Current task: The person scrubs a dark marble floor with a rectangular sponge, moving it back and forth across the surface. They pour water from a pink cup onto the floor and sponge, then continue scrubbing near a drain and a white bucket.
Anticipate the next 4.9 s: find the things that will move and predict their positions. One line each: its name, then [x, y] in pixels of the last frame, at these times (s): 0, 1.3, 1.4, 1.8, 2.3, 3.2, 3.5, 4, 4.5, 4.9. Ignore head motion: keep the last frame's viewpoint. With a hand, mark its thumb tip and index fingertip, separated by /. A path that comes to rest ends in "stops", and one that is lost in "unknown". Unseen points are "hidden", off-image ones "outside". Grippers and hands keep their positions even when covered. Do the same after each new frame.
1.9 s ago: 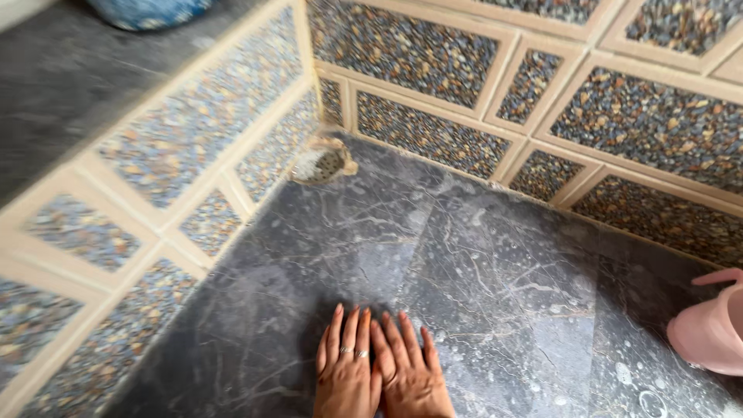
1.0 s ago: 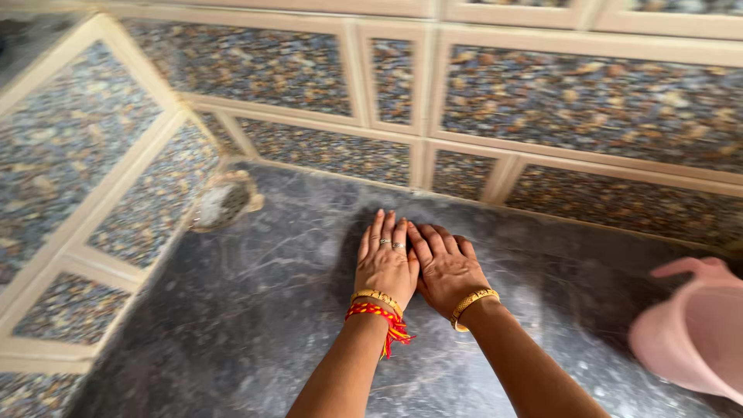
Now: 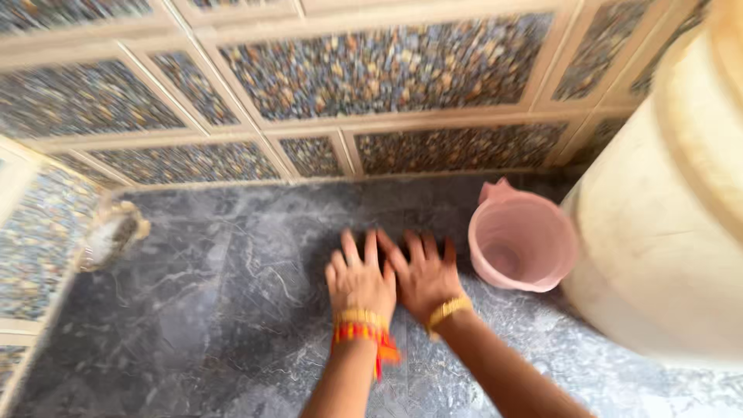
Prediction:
pink plastic cup: [521, 239] [521, 239] [501, 255] [425, 268] [435, 137] outside hidden hidden hidden outside
left hand: [392, 262]/[373, 231] [466, 323]/[482, 269] [456, 344]/[468, 275] [420, 293]/[389, 261] [401, 122]/outside outside outside outside outside outside
right hand: [393, 271]/[383, 229] [514, 298]/[527, 280] [506, 296]/[519, 282] [445, 291]/[464, 248] [537, 137]/[513, 113] outside outside [701, 211]/[709, 197] outside outside

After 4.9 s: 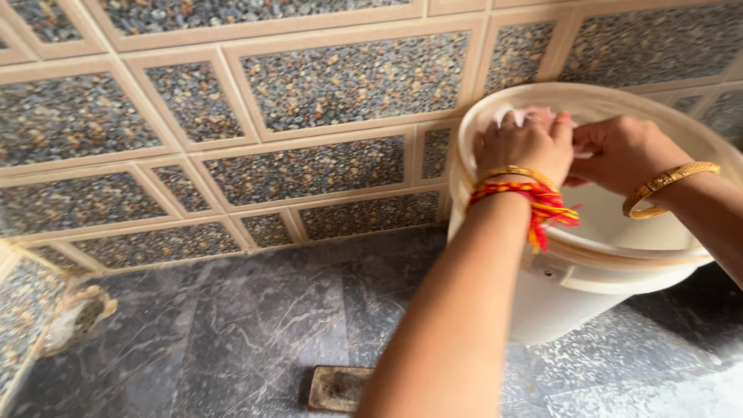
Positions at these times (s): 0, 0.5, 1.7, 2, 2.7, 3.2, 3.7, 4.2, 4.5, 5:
pink plastic cup: [539, 121] [493, 94] [400, 325] [409, 328] [419, 313] [408, 323] [375, 316] [381, 316] [395, 317] [411, 317]
left hand: [565, 116]/[539, 113] [459, 70]/[417, 38] [358, 318]/[356, 310] [375, 297]/[374, 298] [397, 348]/[388, 342] [413, 396]/[407, 377] [372, 367]/[370, 357] [365, 361]/[371, 351] [374, 360]/[381, 353] [393, 365]/[388, 353]
right hand: [563, 170]/[565, 157] [498, 121]/[525, 107] [395, 352]/[420, 331] [415, 364]/[431, 341] [405, 349]/[409, 343] [435, 377]/[422, 361] [377, 362]/[389, 352] [377, 356]/[382, 345] [388, 357]/[392, 350] [401, 354]/[408, 348]

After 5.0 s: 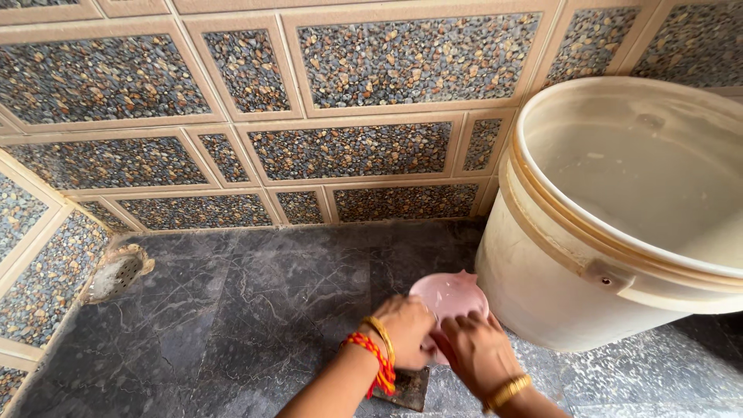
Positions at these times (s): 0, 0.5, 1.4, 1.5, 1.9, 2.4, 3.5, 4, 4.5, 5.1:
pink plastic cup: [448, 304] [436, 298] [186, 358] [160, 383] [140, 398] stops
dark rectangular scrubbing sponge: [397, 385] [397, 385] [360, 371] [359, 374] [362, 371] [346, 276] [349, 209] [373, 260] [353, 260] [290, 255]
left hand: [425, 350]/[420, 337] [421, 330]/[419, 330] [214, 389]/[198, 393] [196, 410]/[177, 417] [264, 391]/[243, 370] [381, 292]/[337, 265] [389, 244]/[343, 215] [418, 299]/[363, 260] [393, 299]/[344, 259] [322, 278]/[275, 253]
right hand: [434, 340]/[442, 335] [449, 360]/[453, 326] [348, 391]/[339, 339] [351, 392]/[337, 344] [368, 392]/[352, 342] [358, 306]/[350, 267] [364, 247]/[357, 219] [383, 302]/[378, 264] [362, 302]/[358, 264] [296, 287]/[288, 253]

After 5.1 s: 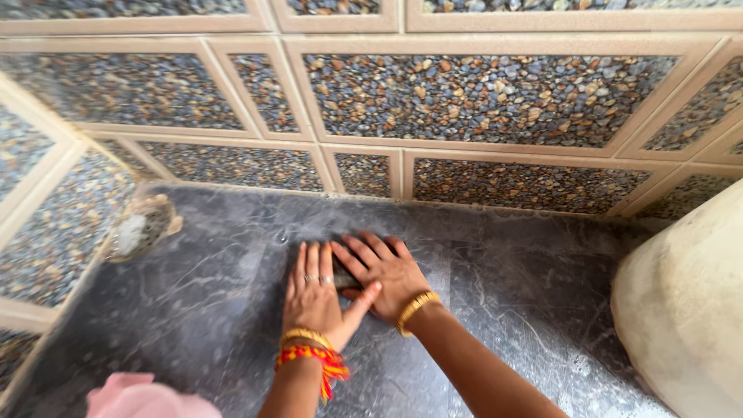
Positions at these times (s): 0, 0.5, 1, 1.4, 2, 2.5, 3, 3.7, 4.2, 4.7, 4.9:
dark rectangular scrubbing sponge: [342, 272] [345, 348] [308, 248] [297, 253] [353, 398] [395, 300] [489, 228] [535, 255] [535, 289] [543, 406] [526, 339]
left hand: [378, 287]/[319, 241] [375, 377]/[314, 322] [331, 253]/[287, 218] [323, 258]/[274, 230] [393, 415]/[314, 383] [432, 318]/[362, 275] [522, 250]/[462, 202] [563, 274]/[511, 220] [568, 313]/[506, 255] [524, 387]/[517, 370] [557, 379]/[496, 306]
right hand: [342, 291]/[336, 243] [349, 380]/[331, 329] [320, 265]/[302, 224] [309, 270]/[287, 233] outside/[334, 384] [400, 326]/[384, 287] [486, 250]/[483, 217] [525, 279]/[533, 232] [523, 317]/[529, 263] [547, 417]/[536, 384] [517, 371]/[512, 311]

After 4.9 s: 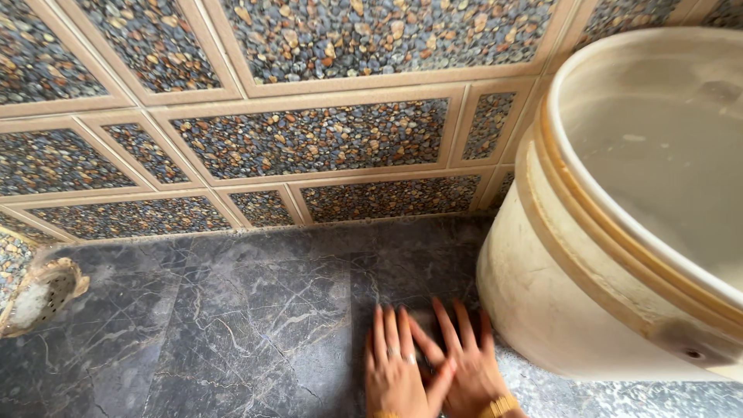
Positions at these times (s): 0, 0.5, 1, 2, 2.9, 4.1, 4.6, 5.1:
dark rectangular scrubbing sponge: [425, 334] [364, 279] outside [239, 385] [281, 350] [433, 375] [438, 337] outside
left hand: [452, 363]/[396, 311] [384, 299]/[339, 260] [344, 415]/[305, 397] [264, 407]/[204, 376] [306, 393]/[249, 335] outside/[407, 355] [469, 388]/[413, 310] outside
right hand: [425, 366]/[411, 312] [363, 315]/[350, 267] outside outside/[222, 383] [280, 397]/[262, 340] outside/[426, 360] [431, 381]/[431, 314] outside

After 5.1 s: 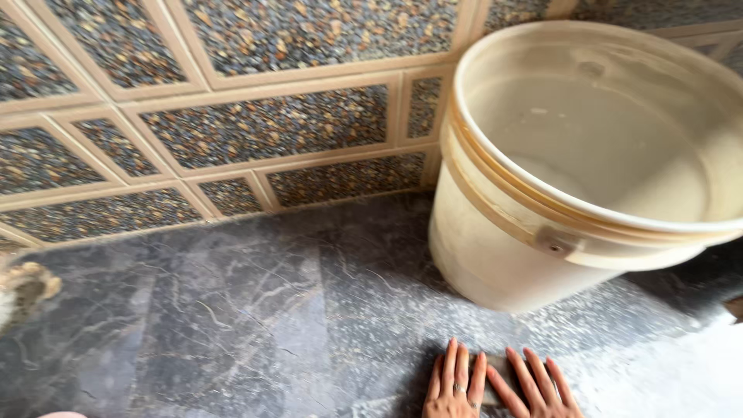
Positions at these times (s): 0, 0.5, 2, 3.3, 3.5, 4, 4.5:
dark rectangular scrubbing sponge: [496, 379] [450, 336] outside outside outside [289, 348] outside
left hand: [474, 378]/[477, 353] [455, 389]/[433, 309] outside outside outside/[324, 398] [313, 385]/[266, 329] outside
right hand: [506, 394]/[492, 362] [455, 378]/[448, 323] outside outside outside/[321, 414] [301, 388]/[280, 335] outside

